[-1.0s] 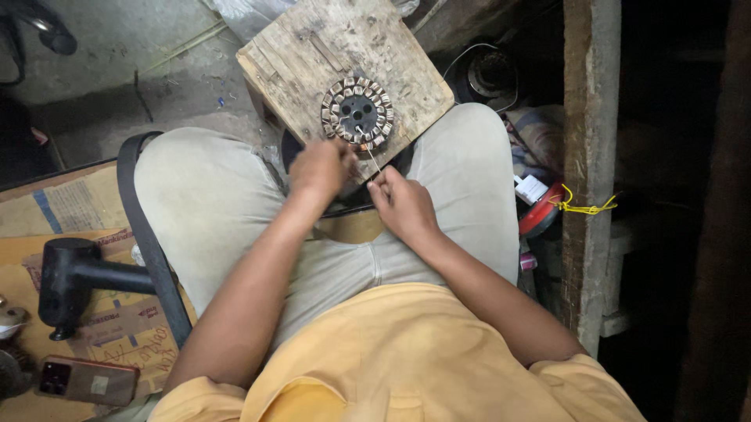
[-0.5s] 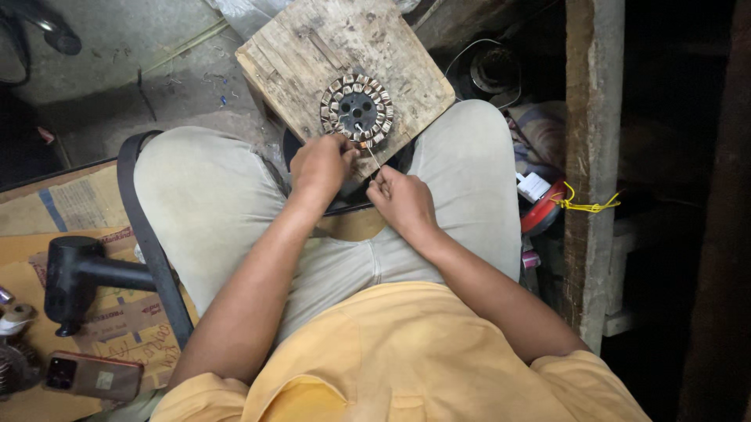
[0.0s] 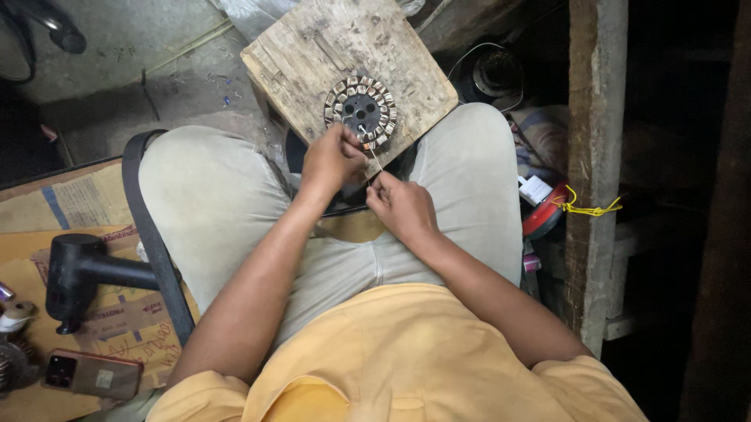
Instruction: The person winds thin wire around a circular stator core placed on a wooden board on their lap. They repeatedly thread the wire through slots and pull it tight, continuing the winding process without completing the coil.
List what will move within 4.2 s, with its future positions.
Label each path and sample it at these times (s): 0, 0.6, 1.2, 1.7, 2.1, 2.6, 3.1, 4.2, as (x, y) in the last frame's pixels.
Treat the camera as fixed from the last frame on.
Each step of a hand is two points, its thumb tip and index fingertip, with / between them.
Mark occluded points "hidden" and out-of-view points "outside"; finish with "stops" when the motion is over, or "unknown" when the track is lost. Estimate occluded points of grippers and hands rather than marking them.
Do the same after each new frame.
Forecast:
left hand: (361, 156)/(351, 145) (349, 140)/(348, 133) (351, 146)/(356, 138) (353, 144)/(357, 136) (355, 145)/(361, 136) (358, 145)/(361, 137) stops
right hand: (368, 191)/(379, 192) (380, 175)/(387, 183) (384, 172)/(385, 180) (377, 169)/(385, 176) (375, 172)/(385, 178) (374, 167)/(384, 172) stops

